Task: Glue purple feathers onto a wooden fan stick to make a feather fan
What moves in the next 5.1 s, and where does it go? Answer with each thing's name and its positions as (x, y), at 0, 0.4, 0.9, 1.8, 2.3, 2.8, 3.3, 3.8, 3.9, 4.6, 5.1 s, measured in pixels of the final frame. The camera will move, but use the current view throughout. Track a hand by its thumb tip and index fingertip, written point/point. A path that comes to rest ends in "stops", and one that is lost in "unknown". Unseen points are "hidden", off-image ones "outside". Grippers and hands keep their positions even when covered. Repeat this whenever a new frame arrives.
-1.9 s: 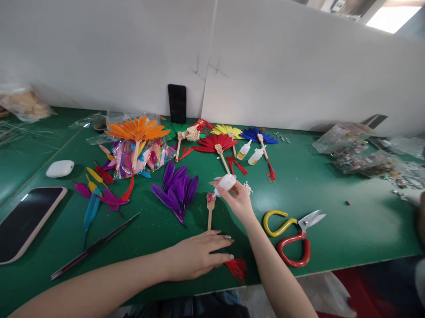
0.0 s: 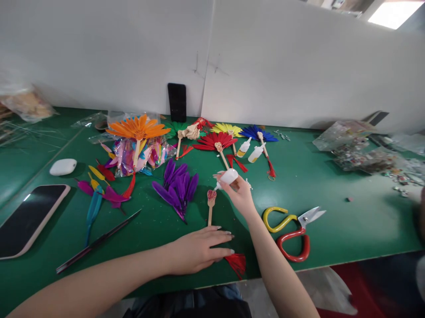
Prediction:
right hand: (220, 182)/(220, 175) (218, 184)/(218, 176) (217, 187)/(216, 179) (212, 188)/(213, 178) (213, 187)/(213, 179) (215, 188)/(214, 180) (215, 189)/(213, 182) (218, 188)/(217, 180) (217, 188)/(216, 182) (217, 189)/(216, 181) (214, 192)/(213, 185)

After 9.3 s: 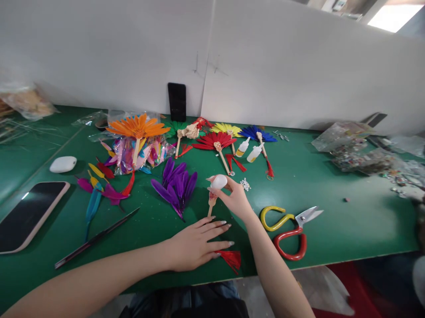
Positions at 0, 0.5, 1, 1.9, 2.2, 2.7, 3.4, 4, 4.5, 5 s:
right hand: (211, 190)/(210, 181) (210, 191)/(209, 183) (213, 188)/(212, 180) (209, 194)/(208, 187) stops

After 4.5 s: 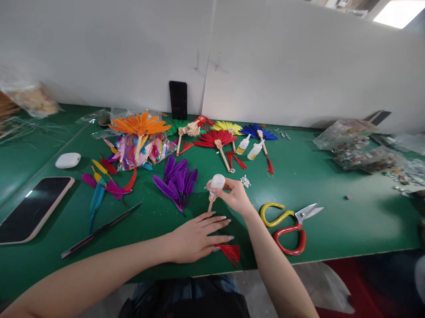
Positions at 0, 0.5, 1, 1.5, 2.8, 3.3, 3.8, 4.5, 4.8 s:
small white glue bottle: (217, 184) (217, 184) (218, 184) (218, 183) (219, 181) (216, 182) (219, 178) (227, 173) (229, 172)
right hand: (211, 190)/(208, 187) (209, 190)/(208, 186) (210, 190)/(208, 187) (210, 190)/(209, 186) (211, 188)/(210, 183) (210, 189)/(208, 183) (213, 183)/(212, 177) (218, 179)/(217, 172) (219, 178)/(219, 171)

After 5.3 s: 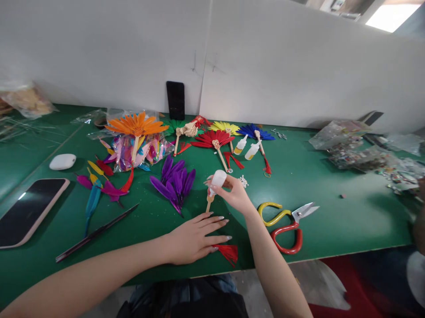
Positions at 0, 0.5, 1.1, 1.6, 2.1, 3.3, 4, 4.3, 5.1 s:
small white glue bottle: (218, 180) (214, 184) (219, 180) (226, 173) (226, 173) (223, 175) (225, 174) (225, 175) (219, 182)
right hand: (211, 187)/(210, 179) (207, 193)/(204, 186) (212, 188)/(209, 180) (217, 178)/(217, 172) (218, 177)/(218, 171) (214, 181)/(213, 173) (214, 181)/(214, 174) (214, 182)/(214, 175) (213, 190)/(210, 183)

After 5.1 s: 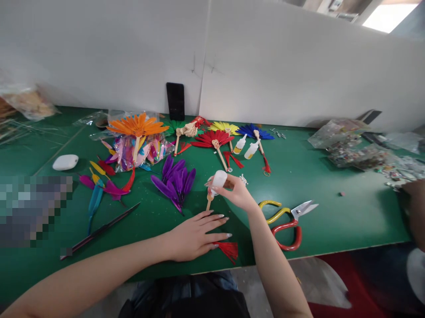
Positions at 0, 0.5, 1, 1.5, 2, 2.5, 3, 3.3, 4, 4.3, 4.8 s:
small white glue bottle: (219, 180) (219, 180) (217, 181) (218, 180) (225, 174) (225, 174) (224, 176) (220, 180) (224, 176) (218, 181) (223, 176)
right hand: (213, 188)/(210, 181) (212, 189)/(210, 182) (211, 189)/(210, 181) (212, 187)/(211, 178) (216, 182)/(215, 175) (217, 180)/(217, 173) (217, 183)/(215, 175) (213, 188)/(211, 183) (215, 183)/(213, 177) (211, 189)/(209, 185) (215, 183)/(213, 177)

